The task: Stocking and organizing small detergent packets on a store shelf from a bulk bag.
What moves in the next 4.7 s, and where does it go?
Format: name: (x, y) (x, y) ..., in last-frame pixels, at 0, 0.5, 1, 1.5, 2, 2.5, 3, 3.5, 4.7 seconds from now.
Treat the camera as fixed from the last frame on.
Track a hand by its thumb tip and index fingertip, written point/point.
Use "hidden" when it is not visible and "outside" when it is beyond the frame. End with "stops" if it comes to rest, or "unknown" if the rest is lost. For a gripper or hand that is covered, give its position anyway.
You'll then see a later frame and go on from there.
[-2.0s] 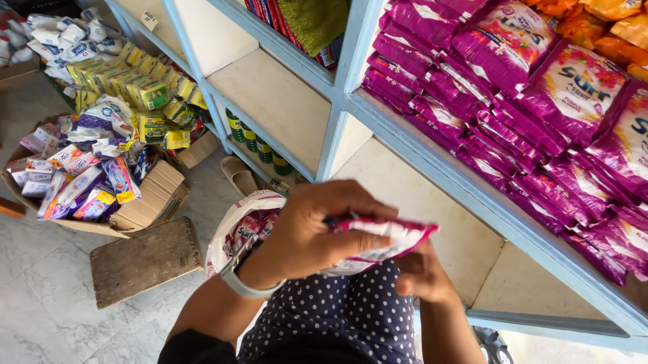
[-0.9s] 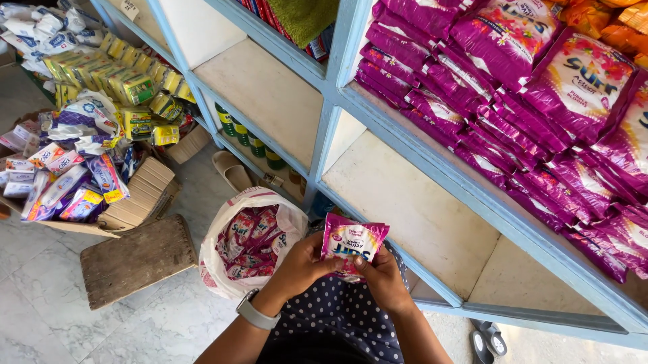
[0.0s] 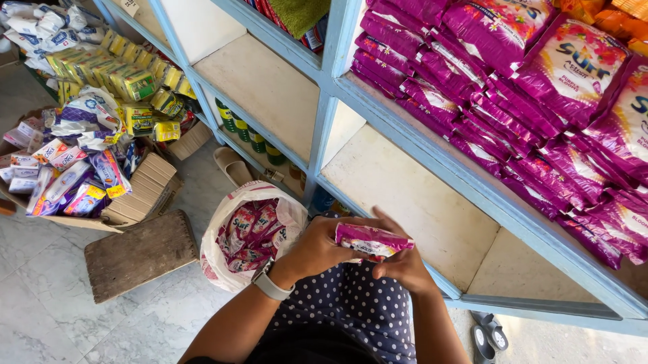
purple Surf detergent sachet strip: (373, 242) (364, 272) (361, 260) (353, 259) (384, 236) outside outside outside outside
left hand: (368, 255)/(373, 232) (361, 257)/(367, 244) (342, 252)/(348, 224) (353, 265)/(339, 224) (376, 260)/(384, 215) outside outside outside (437, 99)/(462, 60)
right hand: (372, 266)/(369, 223) (396, 242)/(360, 249) (373, 251)/(365, 241) (365, 252)/(370, 240) (389, 247)/(398, 208) outside outside (496, 7)/outside (432, 135)/(454, 69)

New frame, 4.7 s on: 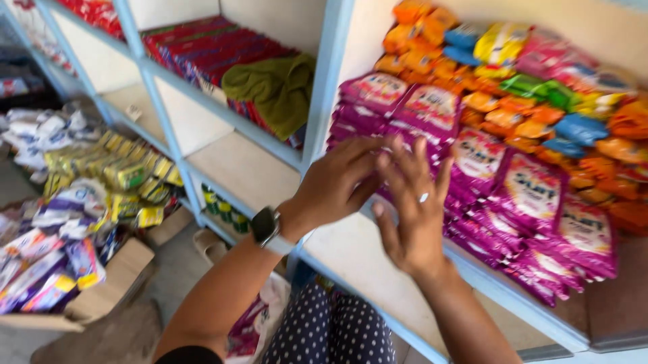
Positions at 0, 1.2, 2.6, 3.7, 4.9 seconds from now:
purple Surf detergent sachet strip: hidden hidden (249, 304) (335, 333) (346, 334)
left hand: (376, 177)/(386, 153) (253, 329)/(249, 324) (252, 319)/(253, 308) (324, 319)/(326, 294) (337, 325)/(335, 313)
right hand: (375, 200)/(380, 159) (265, 339)/(261, 331) (277, 315)/(266, 325) (370, 334)/(350, 325) (369, 325)/(371, 323)

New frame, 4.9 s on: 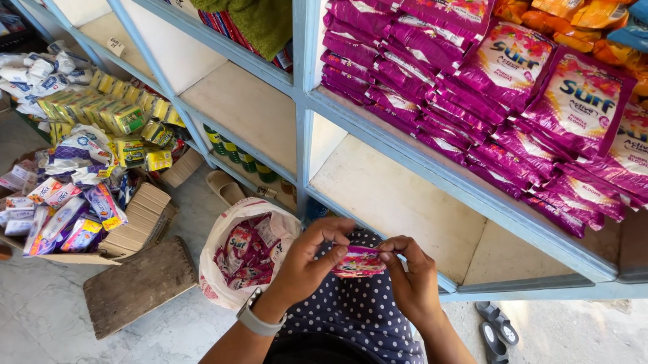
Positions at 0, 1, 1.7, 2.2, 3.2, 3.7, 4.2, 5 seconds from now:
purple Surf detergent sachet strip: (359, 262) (384, 278) (354, 278) (368, 233) (499, 28) (484, 34) (474, 35) hidden
left hand: (349, 255)/(347, 243) (367, 292)/(365, 264) (347, 270)/(336, 233) (354, 255)/(363, 219) (444, 24)/(452, 10) (441, 26)/(445, 22) (443, 20)/(449, 12) (275, 247)/(274, 243)
right hand: (384, 253)/(386, 251) (407, 261)/(378, 258) (362, 270)/(352, 266) (368, 255)/(380, 214) (496, 38)/outside (493, 14)/outside (479, 15)/outside (311, 266)/(294, 253)

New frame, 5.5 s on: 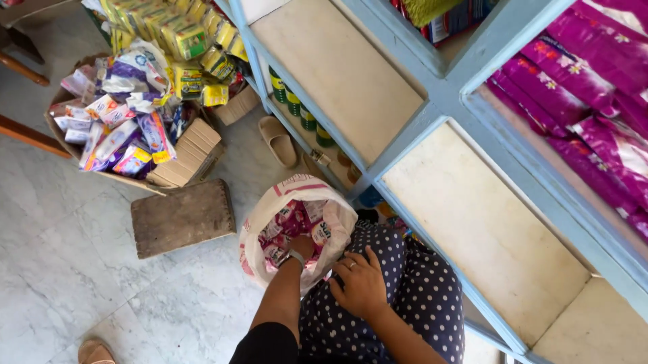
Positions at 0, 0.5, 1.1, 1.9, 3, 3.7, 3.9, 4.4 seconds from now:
white plastic bag of sachets: (296, 231) (296, 231) (296, 231) (296, 231) (296, 231) (291, 223) (291, 225) (296, 209)
left hand: (311, 241)/(309, 241) (306, 243)/(302, 243) (293, 236)/(287, 233) (297, 222)/(300, 216) (287, 226)/(291, 216) (284, 216)/(281, 200) (284, 232)/(283, 213) (238, 221)/(245, 226)
right hand: (332, 278)/(334, 265) (335, 275)/(337, 266) (334, 281)/(335, 272) (332, 256)/(331, 244) (316, 246)/(322, 247) (326, 214)/(358, 194) (324, 221)/(362, 196) (351, 211)/(352, 208)

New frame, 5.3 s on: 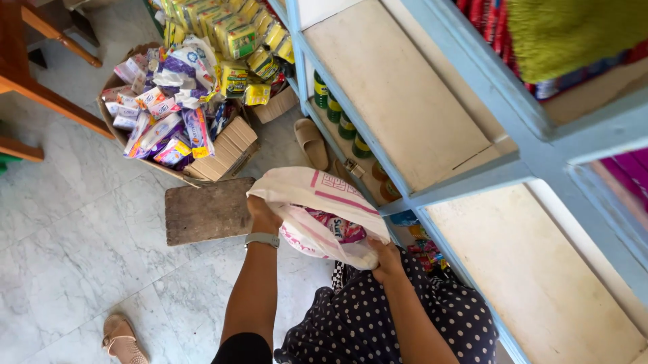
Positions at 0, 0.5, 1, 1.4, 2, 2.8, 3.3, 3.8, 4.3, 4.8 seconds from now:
white plastic bag of sachets: (320, 217) (321, 208) (313, 213) (316, 225) (317, 227) (312, 212) (305, 192) (314, 186) (321, 211) (317, 214)
low wooden stool: (208, 211) (208, 211) (208, 211) (208, 211) (208, 211) (208, 211) (208, 211) (208, 211) (208, 211) (187, 235)
left hand: (257, 184)/(272, 175) (323, 227)/(321, 224) (336, 221)/(338, 215) (329, 232)/(334, 230) (352, 242)/(346, 234) (271, 283)/(254, 270) (271, 188)/(257, 189) (258, 165)/(264, 163) (265, 245)/(267, 247) (219, 270)/(215, 272)
right hand: (370, 237)/(375, 228) (384, 220)/(389, 207) outside/(357, 347) outside/(362, 358) outside/(335, 351) (375, 295)/(381, 279) (377, 208)/(379, 203) (382, 192)/(380, 188) (375, 216)/(379, 202) (366, 219)/(375, 201)

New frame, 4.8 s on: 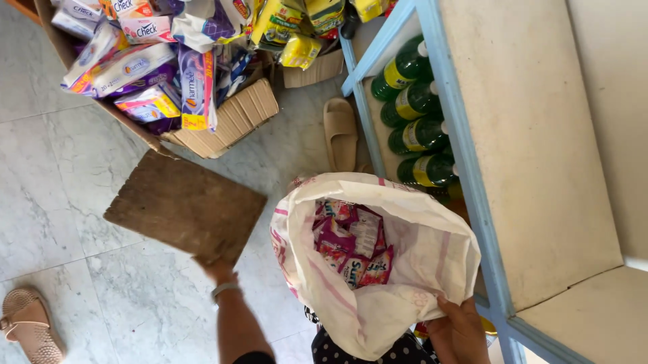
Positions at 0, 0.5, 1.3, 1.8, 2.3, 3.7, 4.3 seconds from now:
white plastic bag of sachets: (373, 258) (370, 256) (333, 244) (339, 298) outside outside outside
low wooden stool: (186, 208) (246, 280) outside outside hidden hidden hidden
left hand: (211, 254)/(204, 251) (253, 331)/(230, 317) (305, 225)/(299, 204) (256, 262)/(269, 231) outside/(204, 358) outside (269, 319)/(266, 300)
right hand: (443, 297)/(452, 270) (435, 295)/(439, 270) (387, 280)/(385, 262) outside/(413, 334) unknown

